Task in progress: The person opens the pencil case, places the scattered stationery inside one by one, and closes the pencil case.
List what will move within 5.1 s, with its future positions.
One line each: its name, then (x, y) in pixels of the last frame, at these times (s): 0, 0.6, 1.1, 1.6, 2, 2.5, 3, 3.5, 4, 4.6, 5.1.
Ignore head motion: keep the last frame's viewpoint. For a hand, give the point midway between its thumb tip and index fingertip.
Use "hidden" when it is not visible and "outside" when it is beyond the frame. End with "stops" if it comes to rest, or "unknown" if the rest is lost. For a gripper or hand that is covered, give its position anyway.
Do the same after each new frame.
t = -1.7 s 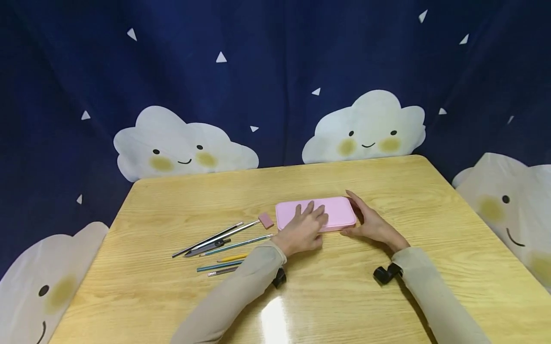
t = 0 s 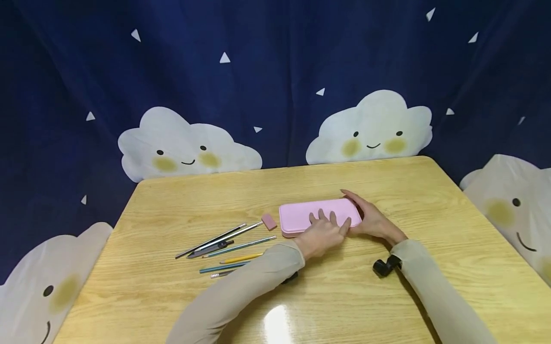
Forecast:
pink pencil case: (320, 217) (320, 216) (320, 217) (321, 219) (321, 221) (325, 231) (326, 241) stops
left hand: (342, 229) (340, 225) (342, 219) (341, 217) (338, 225) (329, 239) (330, 249) stops
right hand: (346, 210) (347, 213) (347, 215) (346, 215) (347, 217) (351, 225) (351, 234) stops

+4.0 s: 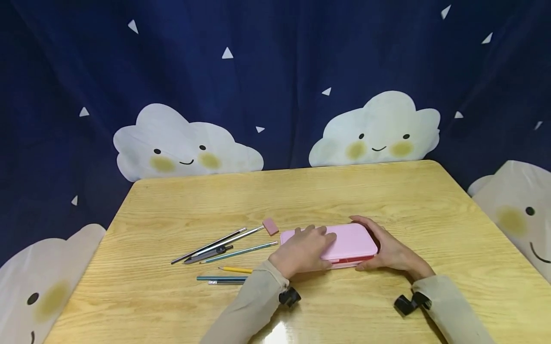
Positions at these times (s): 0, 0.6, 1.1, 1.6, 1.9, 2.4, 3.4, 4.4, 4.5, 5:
pink pencil case: (331, 246) (331, 246) (332, 246) (331, 247) (332, 247) (331, 248) (325, 240) (325, 234) (325, 233) (324, 230)
left hand: (334, 255) (333, 255) (332, 256) (331, 255) (332, 254) (331, 250) (324, 216) (314, 203) (313, 201) (309, 193)

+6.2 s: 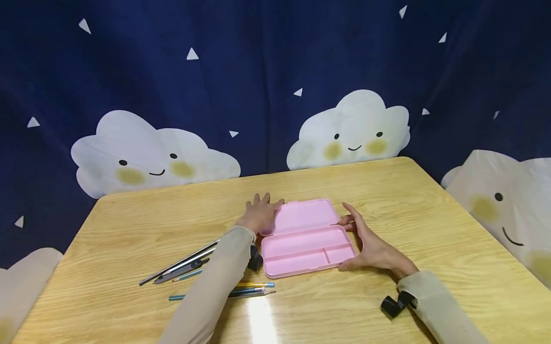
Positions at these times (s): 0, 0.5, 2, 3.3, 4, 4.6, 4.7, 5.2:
yellow pencil with blue eraser: (244, 284) (244, 284) (235, 283) (230, 273) (288, 254) (305, 245) stops
left hand: (283, 206) (285, 202) (211, 285) (198, 281) (255, 259) (274, 251) (276, 251) (279, 249)

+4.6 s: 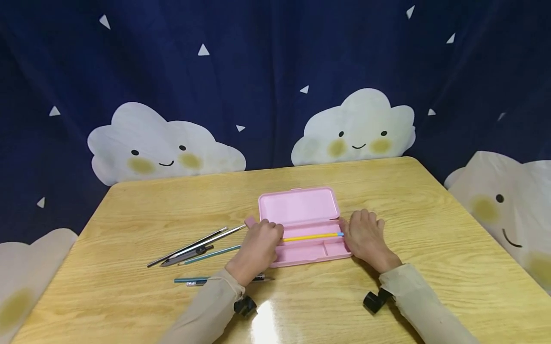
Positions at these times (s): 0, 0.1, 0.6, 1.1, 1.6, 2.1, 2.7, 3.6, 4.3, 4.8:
left hand: (275, 242) (277, 242) (281, 240) (279, 243) (279, 245) (279, 245) (277, 242) (262, 243) (191, 245) (181, 250)

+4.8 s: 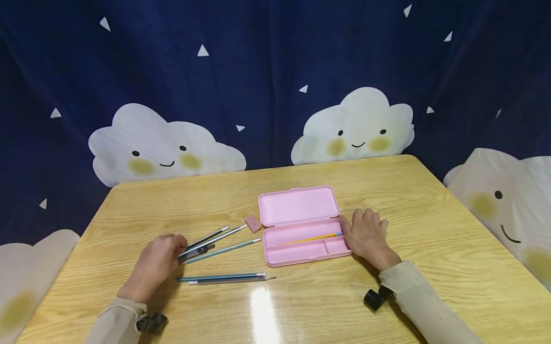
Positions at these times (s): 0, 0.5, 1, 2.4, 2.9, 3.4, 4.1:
teal striped pencil: (208, 241) (208, 241) (209, 240) (290, 236) (304, 236) stops
left hand: (183, 250) (188, 250) (186, 247) (267, 240) (280, 239) stops

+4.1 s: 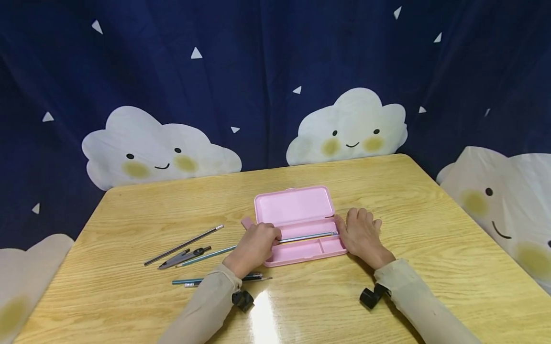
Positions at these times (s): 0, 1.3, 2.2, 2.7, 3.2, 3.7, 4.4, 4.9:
dark pencil with white eraser: (184, 245) (184, 245) (184, 245) (184, 245) (198, 240) (201, 242) (203, 232) (221, 228)
left hand: (279, 241) (259, 237) (248, 235) (217, 229) (195, 245) (195, 242) (197, 238) (217, 232)

